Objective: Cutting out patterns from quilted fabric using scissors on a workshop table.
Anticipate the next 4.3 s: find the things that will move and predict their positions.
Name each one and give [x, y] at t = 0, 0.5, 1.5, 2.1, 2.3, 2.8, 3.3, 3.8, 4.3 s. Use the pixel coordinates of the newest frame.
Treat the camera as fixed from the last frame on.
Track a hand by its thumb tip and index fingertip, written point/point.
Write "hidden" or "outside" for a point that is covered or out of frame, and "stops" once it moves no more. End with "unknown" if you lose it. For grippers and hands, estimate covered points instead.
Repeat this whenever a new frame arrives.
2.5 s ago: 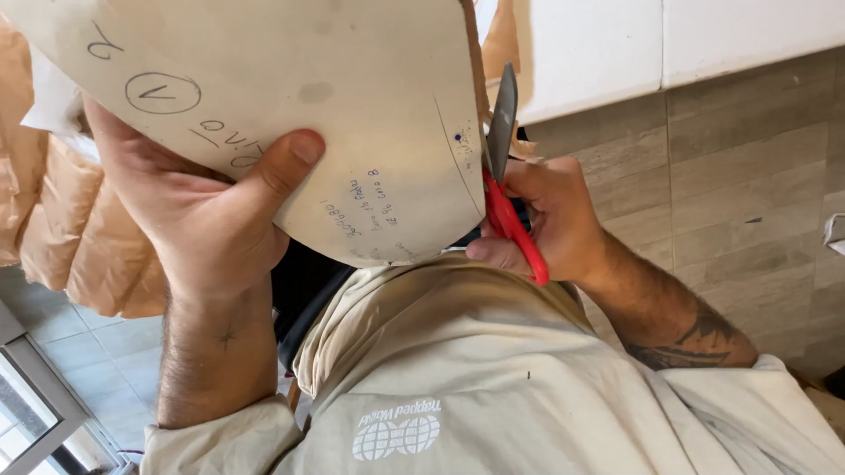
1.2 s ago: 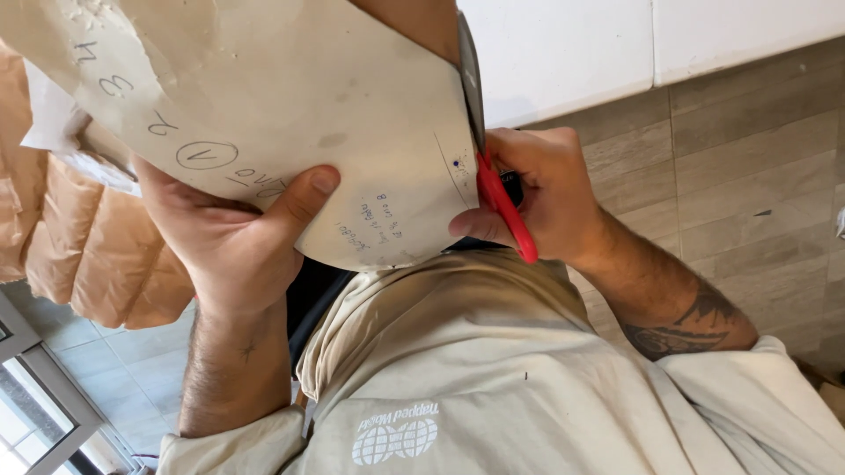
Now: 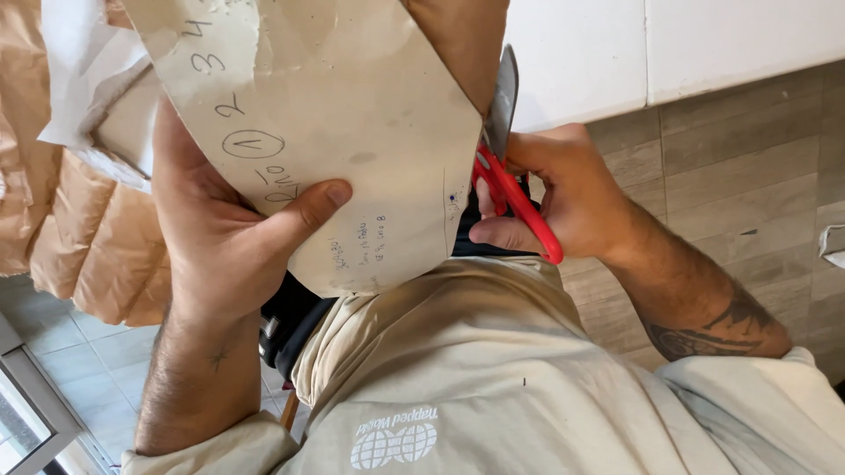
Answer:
red-handled scissors: [491, 156] [494, 159] [485, 167] [476, 162] [470, 165] [464, 161] [461, 161] [443, 147] [545, 123]
cardboard pattern pinned to tan quilted fabric: [323, 125] [329, 130] [318, 122] [331, 131] [307, 134] [330, 145] [334, 154] [325, 158] [206, 157]
left hand: [339, 184]/[230, 79] [335, 182]/[233, 88] [305, 220]/[245, 74] [346, 122]/[272, 74] [327, 127]/[248, 80] [349, 146]/[273, 98] [354, 149]/[293, 120] [347, 158]/[284, 119] [211, 167]/[123, 83]
right hand: [467, 237]/[490, 209] [475, 237]/[474, 174] [473, 225]/[480, 189] [454, 216]/[484, 192] [457, 211]/[469, 193] [449, 221]/[470, 186] [439, 224]/[459, 168] [422, 224]/[459, 162] [512, 205]/[508, 146]

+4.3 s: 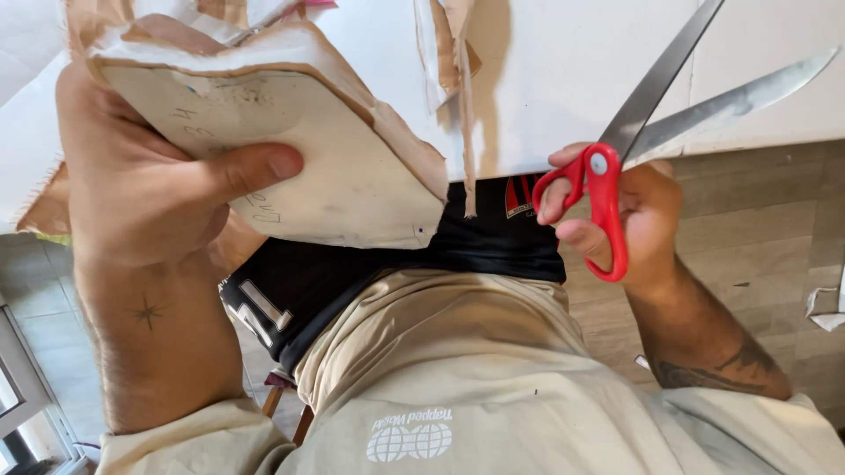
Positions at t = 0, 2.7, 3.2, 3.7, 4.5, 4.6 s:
red-handled scissors: [602, 161] [676, 17] stops
cardboard pattern pinned to tan quilted fabric: [291, 152] hidden outside outside [327, 109] [310, 106]

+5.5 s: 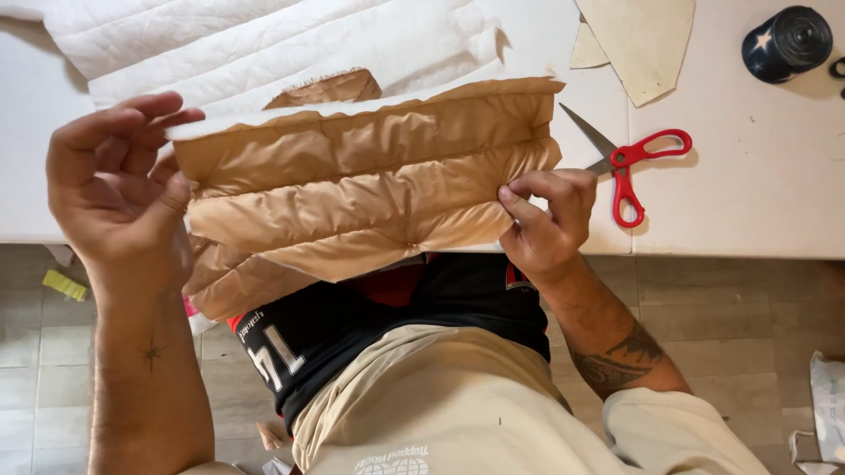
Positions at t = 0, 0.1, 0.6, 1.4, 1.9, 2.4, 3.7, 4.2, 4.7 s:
red-handled scissors: [618, 158] [618, 158] [618, 158] [635, 170] [648, 200] [627, 249] [614, 277] [620, 281] [622, 282]
cardboard pattern pinned to tan quilted fabric: [370, 178] [386, 178] [398, 182] [398, 195] [397, 195] [445, 185] [462, 181] [449, 186] [448, 186]
left hand: [185, 173]/[135, 133] [157, 184]/[146, 125] [297, 152]/[271, 112] [502, 155]/[509, 152] [486, 179]/[490, 124] [511, 284]/[560, 212] [529, 234]/[495, 223] [525, 231]/[498, 220] [523, 230]/[498, 220]
right hand: [528, 190]/[500, 195] [529, 194]/[500, 198] [511, 195]/[518, 185] [659, 214]/[649, 159] [674, 245]/[661, 207] [638, 309]/[624, 261] [605, 317]/[638, 295] [613, 313]/[645, 298] [620, 312]/[646, 301]

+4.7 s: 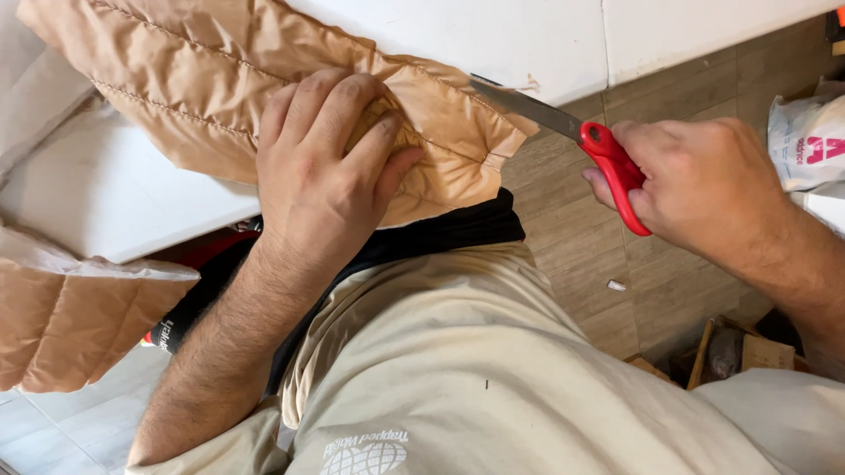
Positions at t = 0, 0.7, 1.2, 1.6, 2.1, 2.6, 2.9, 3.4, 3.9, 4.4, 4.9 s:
red-handled scissors: [593, 136] [565, 117] [560, 106] [559, 108] [552, 107] [561, 101] [566, 106] [524, 84] [542, 63] outside outside
left hand: [431, 136]/[391, 125] [424, 144]/[391, 119] [420, 141]/[388, 117] [410, 155]/[415, 53] [414, 150]/[408, 21] [420, 144]/[373, 13] [405, 129]/[337, 40] [381, 150]/[370, 146] [377, 148]/[372, 146] [434, 190]/[454, 145] [80, 121]/outside
right hand: [595, 176]/[626, 151] [568, 162]/[598, 120] [569, 142]/[602, 111] [575, 137]/[601, 107] [560, 133]/[594, 119] [566, 133]/[603, 126] [574, 146]/[608, 129] [541, 119]/[579, 97] [549, 106]/[587, 88] [649, 34]/outside [677, 2]/outside

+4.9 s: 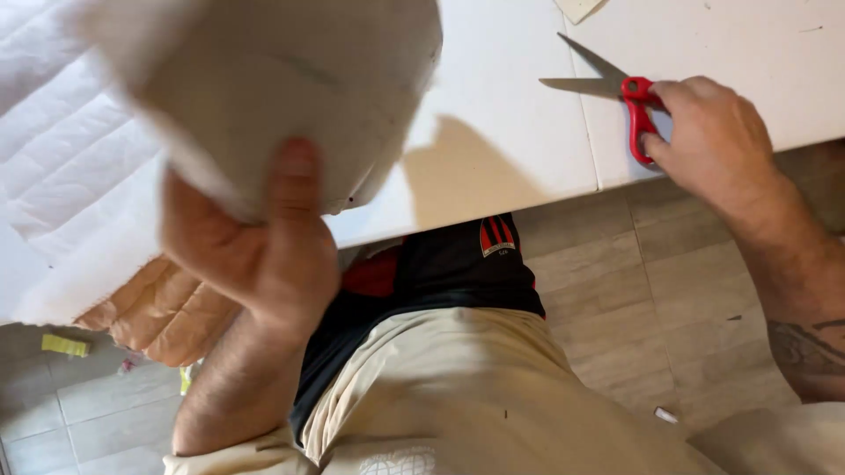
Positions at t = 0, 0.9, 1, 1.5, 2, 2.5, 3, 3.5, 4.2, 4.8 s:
cardboard pattern pinned to tan quilted fabric: [284, 86] [355, 178] [348, 176] [357, 157] [365, 155] [364, 164] [356, 164] [336, 182] [310, 168] [297, 174]
left hand: [319, 153]/[245, 124] [262, 205]/[170, 190] [371, 192]/[335, 119] [437, 158]/[518, 37] [443, 154]/[500, 61] [458, 137]/[484, 136] [472, 140]/[473, 143] [470, 128]/[493, 135] [445, 154]/[489, 68] [454, 148]/[448, 137]
right hand: [649, 138]/[655, 92] [485, 187]/[492, 160] [474, 191]/[480, 165] [502, 158]/[507, 154] [495, 152]/[507, 131] [495, 171]/[500, 135] [499, 147]/[500, 159] [465, 147]/[501, 144] [475, 138]/[491, 137] [489, 161]/[464, 164]

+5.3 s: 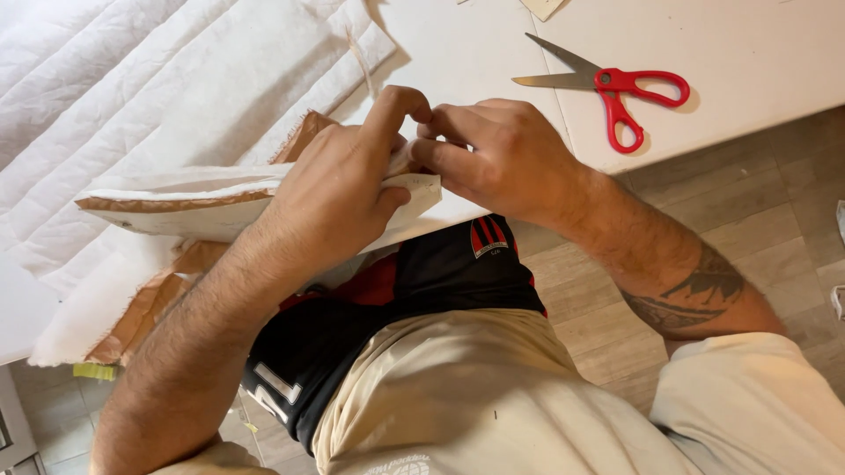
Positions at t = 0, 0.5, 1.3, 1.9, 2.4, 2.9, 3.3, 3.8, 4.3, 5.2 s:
cardboard pattern pinned to tan quilted fabric: [264, 205] [268, 208] [282, 229] [294, 228] [294, 225] [297, 231] [305, 226] [301, 111] [296, 100] [280, 69]
left hand: [387, 194]/[414, 120] [388, 200]/[428, 118] [395, 220]/[468, 125] [399, 215]/[484, 111] [401, 211]/[483, 101] [409, 218]/[500, 109] [411, 202]/[499, 89] [313, 49]/[282, 17] unknown
right hand: [437, 140]/[418, 144] [428, 148]/[427, 171] [419, 198]/[437, 207] [437, 203]/[444, 212] [442, 187]/[451, 205] [437, 198]/[446, 210] [447, 173]/[467, 187] [781, 18]/[784, 15] [506, 101]/[498, 20] [315, 50]/[293, 32]

